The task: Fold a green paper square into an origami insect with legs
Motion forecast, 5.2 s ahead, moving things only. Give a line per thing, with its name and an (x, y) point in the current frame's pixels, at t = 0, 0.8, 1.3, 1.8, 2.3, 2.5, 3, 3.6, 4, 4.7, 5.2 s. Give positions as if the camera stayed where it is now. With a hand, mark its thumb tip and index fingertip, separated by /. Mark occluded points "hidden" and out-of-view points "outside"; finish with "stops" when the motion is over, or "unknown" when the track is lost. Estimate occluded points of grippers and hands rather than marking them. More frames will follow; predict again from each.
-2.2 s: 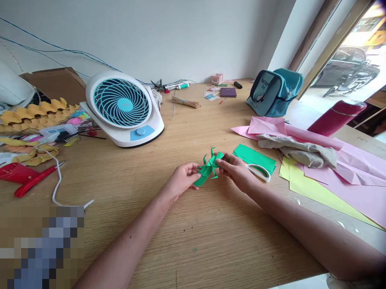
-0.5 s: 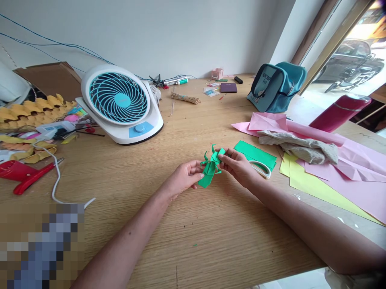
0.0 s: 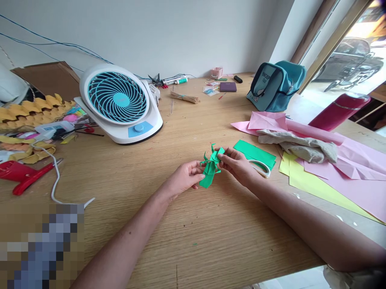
long green origami piece with two legs: (209, 175) (190, 162) (195, 159) (207, 162) (216, 171) (214, 170) (214, 171) (215, 171) (210, 164) (218, 197) (218, 174)
small green origami piece with four legs: (217, 156) (220, 155) (212, 166) hidden hidden hidden hidden hidden hidden (213, 159) (213, 159)
left hand: (208, 176)/(210, 167) (194, 164)/(189, 157) (196, 162)/(193, 153) (206, 168)/(204, 162) (219, 178)/(212, 176) (218, 177)/(212, 176) (216, 179)/(211, 178) (219, 180)/(211, 182) (216, 173)/(210, 176) (215, 172)/(212, 175) (218, 180)/(215, 183)
right hand: (218, 155)/(215, 152) (217, 155)/(216, 151) (215, 165)/(212, 155) (209, 165)/(214, 170) (217, 173)/(221, 178) (217, 172)/(224, 180) (215, 175)/(221, 181) (217, 173)/(223, 181) (215, 176)/(217, 180) (218, 180)/(218, 182) (217, 182)/(221, 184)

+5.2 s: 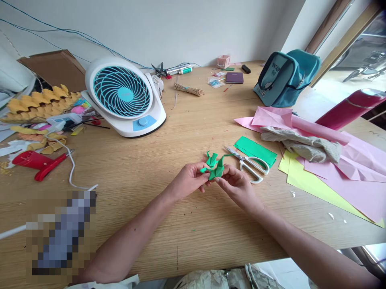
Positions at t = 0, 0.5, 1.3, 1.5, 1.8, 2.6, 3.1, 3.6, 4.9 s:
long green origami piece with two legs: (217, 170) (215, 164) (215, 166) (217, 163) (221, 157) (222, 157) (233, 164) (221, 180) (224, 167)
small green origami piece with four legs: (212, 160) (212, 160) (214, 157) (199, 145) (192, 142) (208, 154) (204, 150) (202, 141) (213, 153)
left hand: (216, 176)/(214, 178) (217, 177)/(214, 181) (215, 165)/(210, 166) (205, 150)/(202, 152) (199, 144)/(197, 144) (223, 162)/(218, 160) (201, 140)/(211, 147) (197, 136)/(205, 139) (212, 163)/(204, 173)
right hand: (215, 178)/(219, 180) (216, 176)/(219, 177) (222, 168)/(223, 170) (222, 167)/(224, 170) (222, 165)/(228, 166) (227, 160)/(224, 158) (230, 158)/(230, 160) (214, 175)/(216, 178) (221, 168)/(224, 167)

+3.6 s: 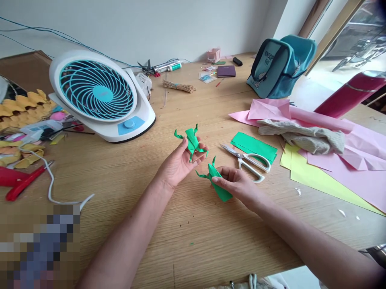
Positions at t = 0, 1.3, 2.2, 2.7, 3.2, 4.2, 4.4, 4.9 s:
long green origami piece with two legs: (219, 184) (222, 169) (220, 173) (223, 171) (221, 173) (222, 172) (222, 172) (225, 176)
small green origami piece with four legs: (192, 141) (204, 155) stops
left hand: (188, 136)/(198, 139) (208, 165)/(200, 176) (215, 162)/(207, 160) (215, 162)/(216, 154) (213, 163)/(213, 164) (217, 158)/(215, 159) (217, 159)/(213, 158) (216, 162)/(216, 152)
right hand: (211, 180)/(213, 182) (217, 171)/(222, 169) (217, 176)/(219, 171) (221, 174)/(222, 169) (218, 175)/(218, 171) (218, 173)/(218, 169) (218, 173)/(218, 169) (221, 169)/(217, 172)

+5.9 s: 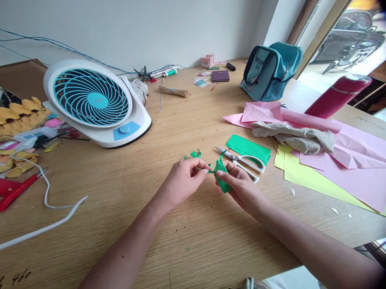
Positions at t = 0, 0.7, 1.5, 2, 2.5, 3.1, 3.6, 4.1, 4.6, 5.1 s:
long green origami piece with two legs: (222, 177) (221, 178) (219, 178) (217, 178) (221, 180) (218, 179) (216, 191) (217, 198) (217, 188) (216, 185)
left hand: (207, 170)/(209, 173) (212, 164)/(210, 177) (212, 174)/(207, 186) (206, 179)/(204, 186) (204, 170)/(210, 172) (207, 176)/(206, 178) (204, 186)/(206, 189) (209, 197)/(206, 196) (203, 185)/(202, 186) (211, 183)/(205, 185)
right hand: (216, 172)/(218, 173) (215, 174)/(216, 178) (213, 180)/(218, 182) (210, 182)/(214, 183) (215, 179)/(215, 180) (209, 188)/(215, 185) (209, 190)/(207, 191) (212, 197)/(208, 199) (211, 185)/(209, 187) (210, 182)/(212, 182)

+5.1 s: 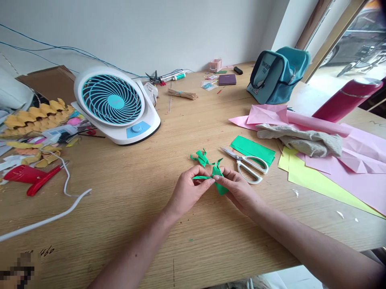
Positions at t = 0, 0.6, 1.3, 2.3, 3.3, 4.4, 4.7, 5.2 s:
long green origami piece with two legs: (220, 181) (211, 178) (210, 177) (211, 175) (211, 178) (209, 175) (207, 175) (204, 177)
left hand: (215, 179)/(209, 181) (212, 176)/(210, 174) (215, 177)/(215, 175) (214, 176)/(210, 177) (215, 177)/(216, 173) stops
right hand: (213, 177)/(215, 178) (213, 177)/(217, 177) (219, 171)/(218, 171) (216, 175)/(222, 175) (221, 171)/(219, 166) (220, 171)/(220, 171) (219, 172)/(220, 175) (218, 178)/(214, 176)

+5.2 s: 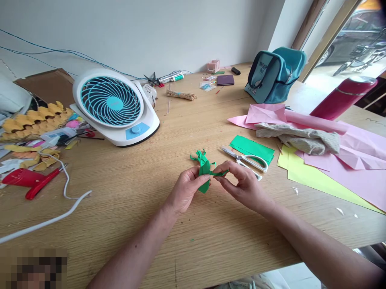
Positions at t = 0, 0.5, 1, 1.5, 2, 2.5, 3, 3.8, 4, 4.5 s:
long green origami piece with two legs: (204, 177) (204, 177) (208, 178) (211, 178) (212, 174) (207, 167) (207, 168) (200, 176) (200, 177) (201, 173)
left hand: (212, 175)/(214, 172) (213, 177)/(213, 179) (215, 179)/(214, 180) (220, 179)/(215, 181) (218, 175)/(214, 180) (221, 169)/(219, 169) (220, 171)/(217, 170) (218, 173)/(215, 172) stops
right hand: (218, 177)/(214, 175) (219, 181)/(216, 181) (214, 177)/(220, 177) (216, 176)/(223, 179) (218, 170)/(222, 170) (224, 169)/(219, 170) (222, 171)/(220, 172) (221, 176)/(214, 177) (221, 179)/(215, 180) (218, 173)/(219, 175)

